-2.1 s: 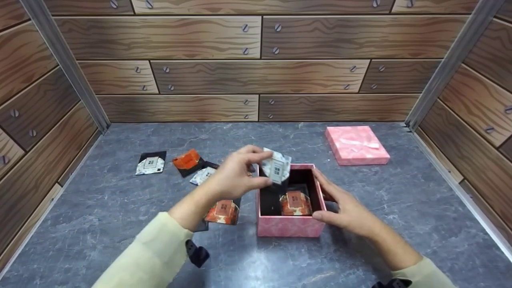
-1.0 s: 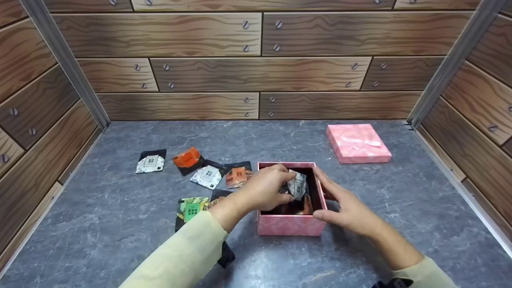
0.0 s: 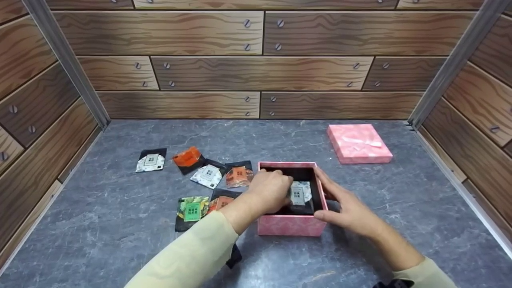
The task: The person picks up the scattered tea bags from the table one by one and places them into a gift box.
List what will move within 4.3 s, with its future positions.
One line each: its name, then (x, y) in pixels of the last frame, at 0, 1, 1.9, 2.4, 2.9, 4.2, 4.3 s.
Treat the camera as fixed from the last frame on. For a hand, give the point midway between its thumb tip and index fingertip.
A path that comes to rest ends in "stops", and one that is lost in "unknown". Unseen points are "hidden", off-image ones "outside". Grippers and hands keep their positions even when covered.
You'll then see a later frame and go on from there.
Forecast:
left hand: (295, 196) (202, 163) (198, 205) (199, 208) (199, 210) (197, 205) (198, 204)

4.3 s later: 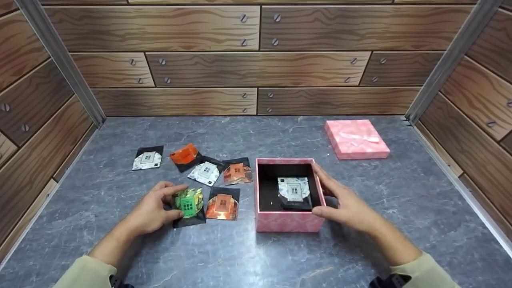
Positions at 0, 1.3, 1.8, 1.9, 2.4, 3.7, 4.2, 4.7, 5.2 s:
green tea bag: (189, 206) (176, 186) (187, 165) (197, 154) (242, 144) (297, 182) (298, 185) (298, 187) (297, 189)
left hand: (196, 202) (183, 179) (194, 163) (202, 158) (246, 148) (301, 181) (300, 188) (298, 190) (293, 193)

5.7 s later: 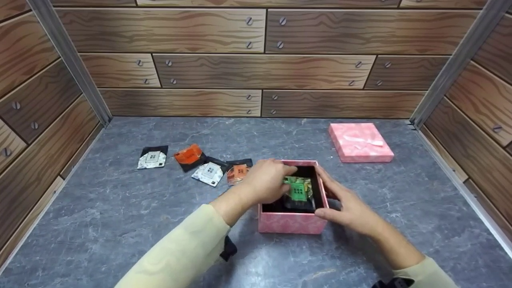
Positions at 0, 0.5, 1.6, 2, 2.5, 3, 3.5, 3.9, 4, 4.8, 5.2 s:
white and black tea bag: (153, 158) (153, 158) (153, 158) (157, 152) (156, 152) (156, 152) (146, 166) (139, 176) (138, 176) (160, 156) (195, 151)
left hand: (300, 182) (251, 147) (159, 149) (164, 154) (164, 156) (165, 160) (160, 170) (152, 176) (150, 176) (172, 155) (204, 154)

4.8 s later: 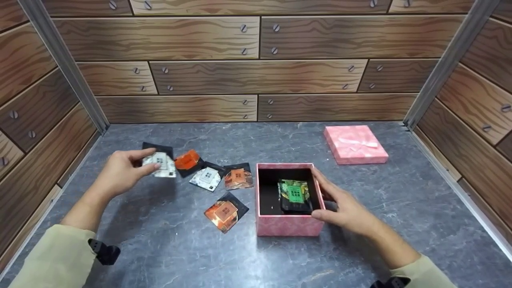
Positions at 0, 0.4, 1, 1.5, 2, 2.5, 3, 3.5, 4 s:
white and black tea bag: (159, 161) (194, 154) (241, 156) (272, 169) (290, 182) (295, 189) (297, 193) (299, 196) (301, 198)
left hand: (169, 161) (201, 159) (246, 159) (277, 171) (296, 183) (304, 190) (303, 196) (297, 201) (297, 203)

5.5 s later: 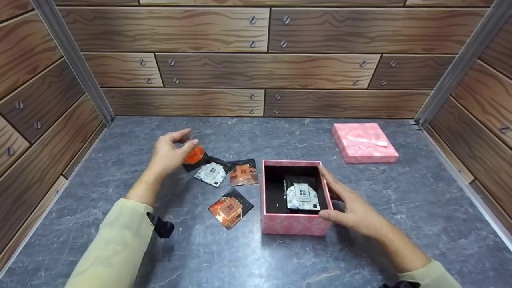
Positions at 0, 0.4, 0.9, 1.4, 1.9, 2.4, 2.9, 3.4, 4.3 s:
bright orange tea bag: (194, 157) (194, 157) (193, 156) (194, 155) (194, 155) (193, 155) (188, 155) (180, 154) (184, 135)
left hand: (204, 140) (195, 149) (196, 157) (198, 160) (199, 160) (199, 160) (194, 159) (186, 156) (188, 137)

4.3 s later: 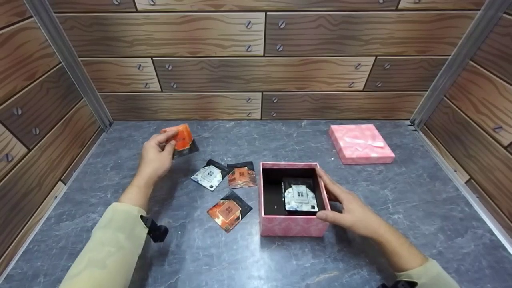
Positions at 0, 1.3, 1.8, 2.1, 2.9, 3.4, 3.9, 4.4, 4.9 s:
bright orange tea bag: (182, 139) (271, 157) (288, 175) (293, 180) (297, 186) (300, 188) stops
left hand: (186, 141) (273, 157) (292, 174) (298, 179) (304, 190) (304, 193) (302, 196) (301, 197) (305, 192)

